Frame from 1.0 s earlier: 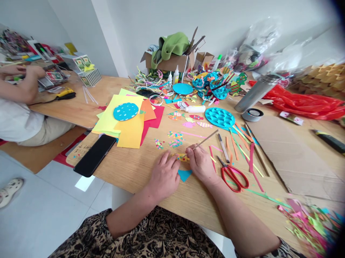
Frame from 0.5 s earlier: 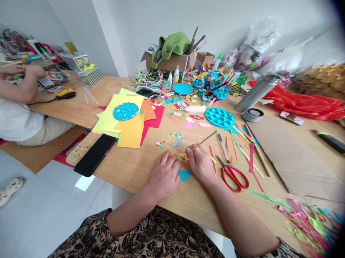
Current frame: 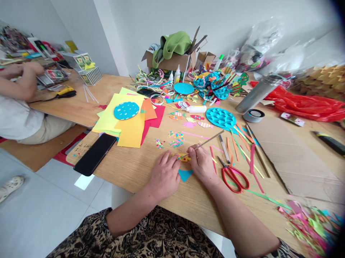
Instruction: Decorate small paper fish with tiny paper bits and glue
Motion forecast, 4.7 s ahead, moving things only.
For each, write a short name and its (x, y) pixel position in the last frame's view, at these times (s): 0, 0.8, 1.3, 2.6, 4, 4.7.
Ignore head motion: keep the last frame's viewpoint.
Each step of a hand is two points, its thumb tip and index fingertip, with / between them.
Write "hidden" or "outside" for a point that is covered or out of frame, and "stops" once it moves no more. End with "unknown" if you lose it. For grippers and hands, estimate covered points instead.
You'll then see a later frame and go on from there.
left hand: (176, 171)/(181, 160) (186, 176)/(188, 162) (188, 176)/(188, 162) stops
right hand: (190, 149)/(188, 155) (189, 148)/(188, 155) (187, 147)/(188, 155) (195, 141)/(190, 150) (186, 152)/(185, 157) (185, 151)/(186, 158)

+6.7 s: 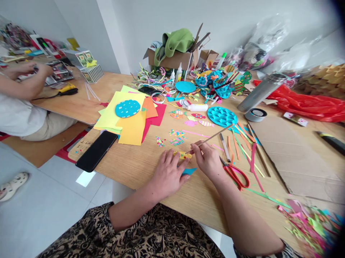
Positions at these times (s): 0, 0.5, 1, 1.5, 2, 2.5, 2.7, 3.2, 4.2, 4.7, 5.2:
thin wooden stick: (209, 139) (202, 141) (202, 141) (206, 139) (206, 141) (201, 140) stops

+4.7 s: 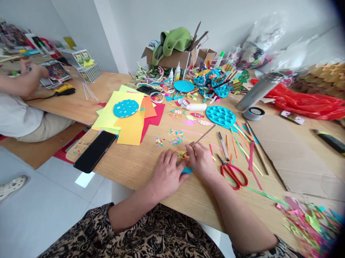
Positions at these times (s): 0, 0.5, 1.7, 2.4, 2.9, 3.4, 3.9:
thin wooden stick: (199, 139) (199, 139) (208, 135) (208, 135) (213, 136) (203, 138) (200, 138)
right hand: (186, 146)/(187, 154) (186, 145)/(187, 153) (193, 140)/(192, 150) (193, 139)/(191, 150) (197, 138)/(193, 146) (187, 144)/(186, 151) (185, 144)/(185, 151)

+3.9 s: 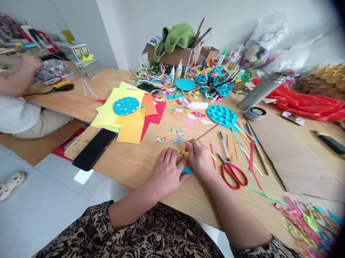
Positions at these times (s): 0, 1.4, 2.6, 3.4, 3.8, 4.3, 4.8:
thin wooden stick: (202, 137) (200, 137) (200, 135) (201, 135) (210, 136) (201, 137) (200, 136)

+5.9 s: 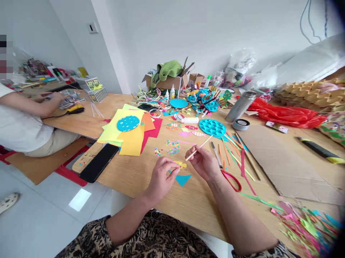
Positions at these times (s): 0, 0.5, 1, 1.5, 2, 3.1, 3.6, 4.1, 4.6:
thin wooden stick: (199, 148) (197, 148) (196, 148) (196, 148) (194, 150) (202, 147) (216, 153) (232, 192) (237, 212)
left hand: (178, 168)/(180, 168) (179, 164)/(180, 165) (177, 163)/(179, 166) (176, 164)/(178, 168) (176, 163)/(178, 166) (170, 163)/(170, 165) (177, 164)/(175, 165) (187, 170)/(185, 174) (187, 172)/(183, 173)
right hand: (196, 145)/(193, 151) (192, 147)/(189, 154) (191, 147)/(188, 155) (190, 147)/(186, 155) (190, 147)/(186, 154) (186, 153)/(181, 158) (195, 157)/(187, 161) (212, 183)/(202, 178) (205, 190)/(195, 182)

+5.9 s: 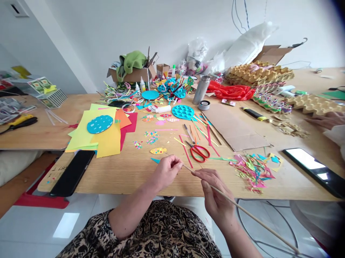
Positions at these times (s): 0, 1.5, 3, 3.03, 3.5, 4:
thin wooden stick: (231, 201) (212, 175) (223, 173) (223, 173) (219, 165) (216, 131)
left hand: (184, 164)/(182, 167) (188, 168)/(184, 169) (185, 165)/(182, 167) (185, 165)/(181, 167) (151, 171)/(151, 176) (74, 257)/outside
right hand: (201, 183)/(194, 174) (207, 172)/(204, 173) (220, 170)/(217, 169) (221, 170)/(217, 169) (215, 163)/(211, 163) (201, 131)/(195, 134)

